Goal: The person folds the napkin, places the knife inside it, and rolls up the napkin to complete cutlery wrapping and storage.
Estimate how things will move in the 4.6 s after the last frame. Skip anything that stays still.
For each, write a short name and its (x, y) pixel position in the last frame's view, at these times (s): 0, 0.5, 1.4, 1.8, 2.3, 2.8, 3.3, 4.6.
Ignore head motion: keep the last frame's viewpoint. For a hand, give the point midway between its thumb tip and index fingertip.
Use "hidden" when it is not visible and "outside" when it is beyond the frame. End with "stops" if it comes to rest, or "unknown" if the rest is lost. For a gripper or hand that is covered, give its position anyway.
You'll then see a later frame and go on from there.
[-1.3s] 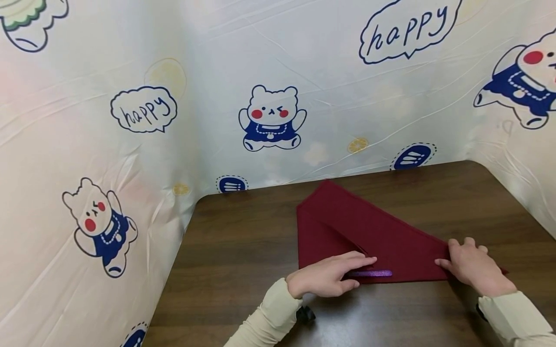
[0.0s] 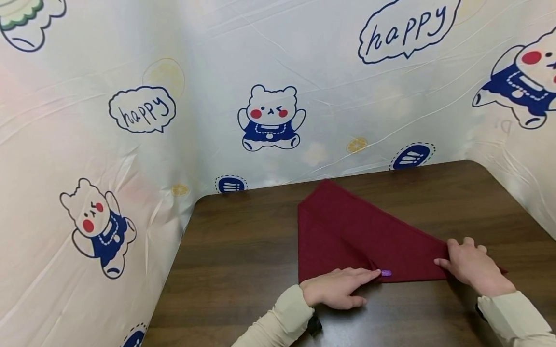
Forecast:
left hand: (367, 289) (356, 288) (334, 279) (333, 279) (336, 284) (331, 272) (300, 255) (298, 256)

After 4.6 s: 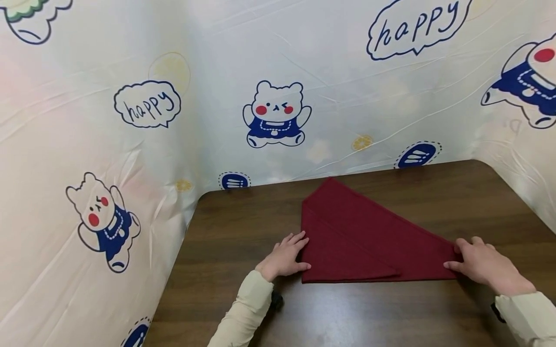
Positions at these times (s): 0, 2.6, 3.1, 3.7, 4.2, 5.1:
dark red cloth napkin: (361, 236) (356, 238) (355, 238) (353, 237) (350, 236) (345, 235)
left hand: (302, 253) (300, 282) (298, 283) (299, 284) (298, 284) (310, 275)
right hand: (445, 260) (443, 259) (419, 253) (397, 247) (379, 246) (348, 253)

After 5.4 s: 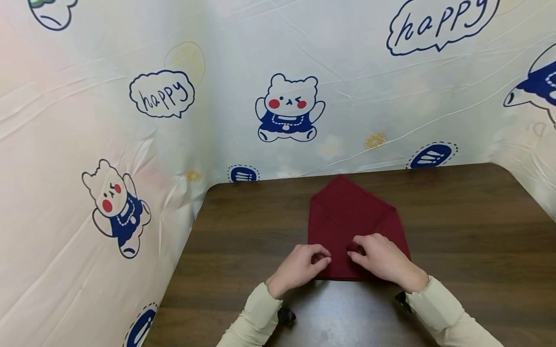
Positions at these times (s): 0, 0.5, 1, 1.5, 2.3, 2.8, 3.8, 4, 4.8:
left hand: (323, 261) (328, 255) (323, 258) (312, 259) (304, 267) (301, 272) (316, 277) (320, 281) (311, 275)
right hand: (346, 256) (333, 262) (335, 262) (368, 252) (374, 269) (371, 266) (368, 266) (368, 265) (370, 240)

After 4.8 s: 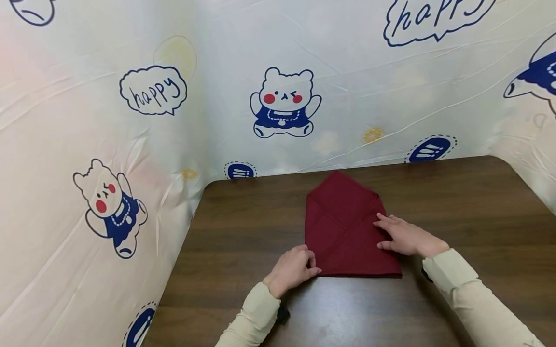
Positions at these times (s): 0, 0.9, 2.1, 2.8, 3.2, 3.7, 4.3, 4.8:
right hand: (368, 236) (364, 217) (374, 260) (384, 276) (384, 277) (381, 280) (383, 273) (384, 272)

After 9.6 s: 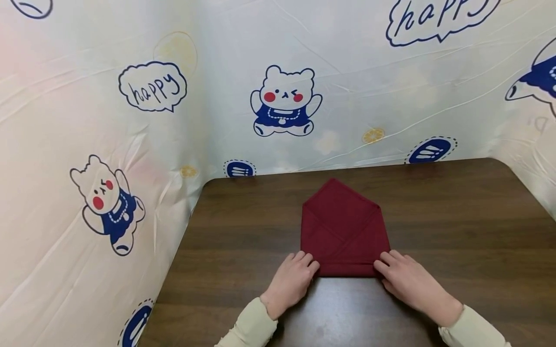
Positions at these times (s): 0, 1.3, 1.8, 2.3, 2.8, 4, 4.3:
left hand: (304, 273) (314, 270) (311, 270) (305, 269) (299, 262) (296, 252) (295, 250)
right hand: (377, 275) (379, 271) (380, 271) (382, 269) (381, 266) (376, 252) (377, 249)

